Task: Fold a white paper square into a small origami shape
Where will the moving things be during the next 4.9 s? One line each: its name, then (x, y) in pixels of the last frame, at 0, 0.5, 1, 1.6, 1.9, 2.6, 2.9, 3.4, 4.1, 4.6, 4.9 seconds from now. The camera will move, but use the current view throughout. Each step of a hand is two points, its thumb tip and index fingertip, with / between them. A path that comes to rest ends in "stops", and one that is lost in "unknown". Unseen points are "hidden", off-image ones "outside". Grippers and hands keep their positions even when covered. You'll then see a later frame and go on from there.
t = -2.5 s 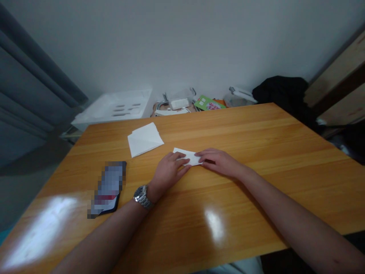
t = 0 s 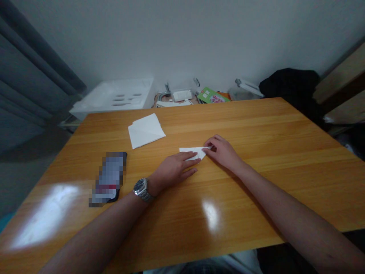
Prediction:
right hand: (204, 149)/(206, 148) (204, 149)/(206, 148) (204, 149)/(205, 148) (204, 148)/(206, 148) (204, 148)/(206, 148) (204, 148)/(205, 148) (203, 149)/(205, 148) (203, 148)/(204, 148) (206, 161)/(199, 156) (207, 160)/(200, 160) (206, 159)/(201, 160)

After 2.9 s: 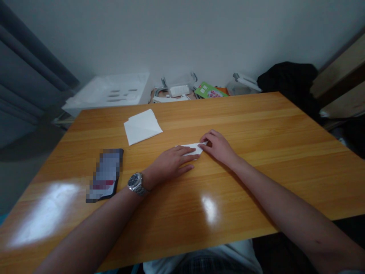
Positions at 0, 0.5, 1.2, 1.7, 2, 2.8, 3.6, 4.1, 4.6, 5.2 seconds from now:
right hand: (200, 145)/(202, 144) (200, 144)/(201, 144) (203, 156)/(196, 152) (204, 155)/(197, 156) (203, 155)/(197, 155) (208, 140)/(204, 139) (207, 146)/(200, 143) (207, 146)/(202, 144) (207, 146)/(201, 143) (205, 154)/(197, 152)

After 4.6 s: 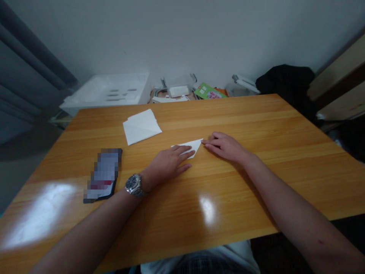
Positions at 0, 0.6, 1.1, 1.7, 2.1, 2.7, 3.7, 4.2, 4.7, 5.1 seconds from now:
right hand: (206, 146)/(201, 144) (204, 155)/(196, 152) (204, 155)/(195, 152) (209, 141)/(204, 136) (206, 148)/(198, 143) (203, 152)/(196, 150) (203, 162)/(195, 151) (203, 166)/(194, 154) (211, 148)/(207, 139) (208, 154)/(202, 147)

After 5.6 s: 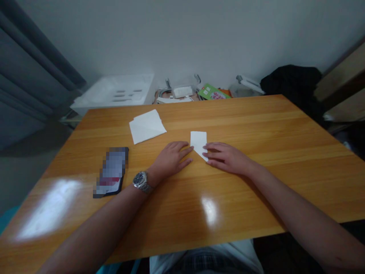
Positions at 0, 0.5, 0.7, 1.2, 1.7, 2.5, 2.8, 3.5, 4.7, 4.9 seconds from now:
small folded white paper: (200, 144) (199, 149) (198, 151) (199, 152) (198, 153) (198, 154) (202, 152) (206, 154) (203, 151) (202, 153)
left hand: (191, 160)/(193, 148) (191, 158)/(193, 146) (189, 158)/(194, 146) (189, 157)/(191, 145) (192, 163)/(194, 150) (194, 166)/(196, 154) (190, 154)/(193, 150) (197, 169)/(202, 159) stops
right hand: (209, 162)/(203, 157) (205, 172)/(195, 161) (209, 162)/(200, 154) (210, 160)/(202, 155) (210, 160)/(203, 156) (211, 156)/(207, 155) (212, 152)/(209, 150) (213, 148)/(213, 149) (217, 154)/(212, 153) (216, 155)/(212, 156)

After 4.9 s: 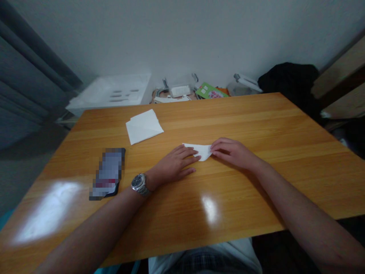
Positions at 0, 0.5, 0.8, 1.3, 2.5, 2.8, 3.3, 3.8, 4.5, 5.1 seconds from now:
small folded white paper: (200, 152) (200, 153) (200, 153) (200, 152) (199, 152) (199, 152) (199, 152) (199, 152) (195, 147) (195, 146)
left hand: (194, 170)/(201, 159) (198, 176)/(204, 164) (198, 177)/(206, 163) (198, 176)/(206, 162) (199, 174)/(206, 162) (198, 174)/(206, 161) (199, 172)/(206, 160) (199, 171)/(206, 162) (195, 166)/(201, 157) (194, 166)/(200, 155)
right hand: (214, 154)/(210, 155) (211, 149)/(210, 150) (209, 148)/(211, 148) (207, 147)/(211, 147) (206, 147)/(211, 147) (207, 147)/(211, 147) (207, 147)/(211, 147) (207, 147)/(211, 147) (209, 145)/(208, 142) (206, 160)/(198, 153)

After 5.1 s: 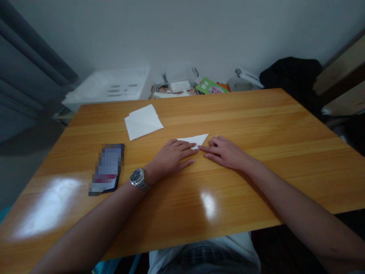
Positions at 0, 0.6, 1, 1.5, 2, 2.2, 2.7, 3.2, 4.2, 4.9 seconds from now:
right hand: (205, 156)/(198, 149) (213, 142)/(207, 136) (217, 138)/(212, 131) (210, 149)/(203, 143) (210, 150)/(202, 145) (210, 150)/(202, 145) (209, 151)/(201, 144) (209, 156)/(200, 147) (214, 144)/(207, 134) (208, 157)/(199, 146)

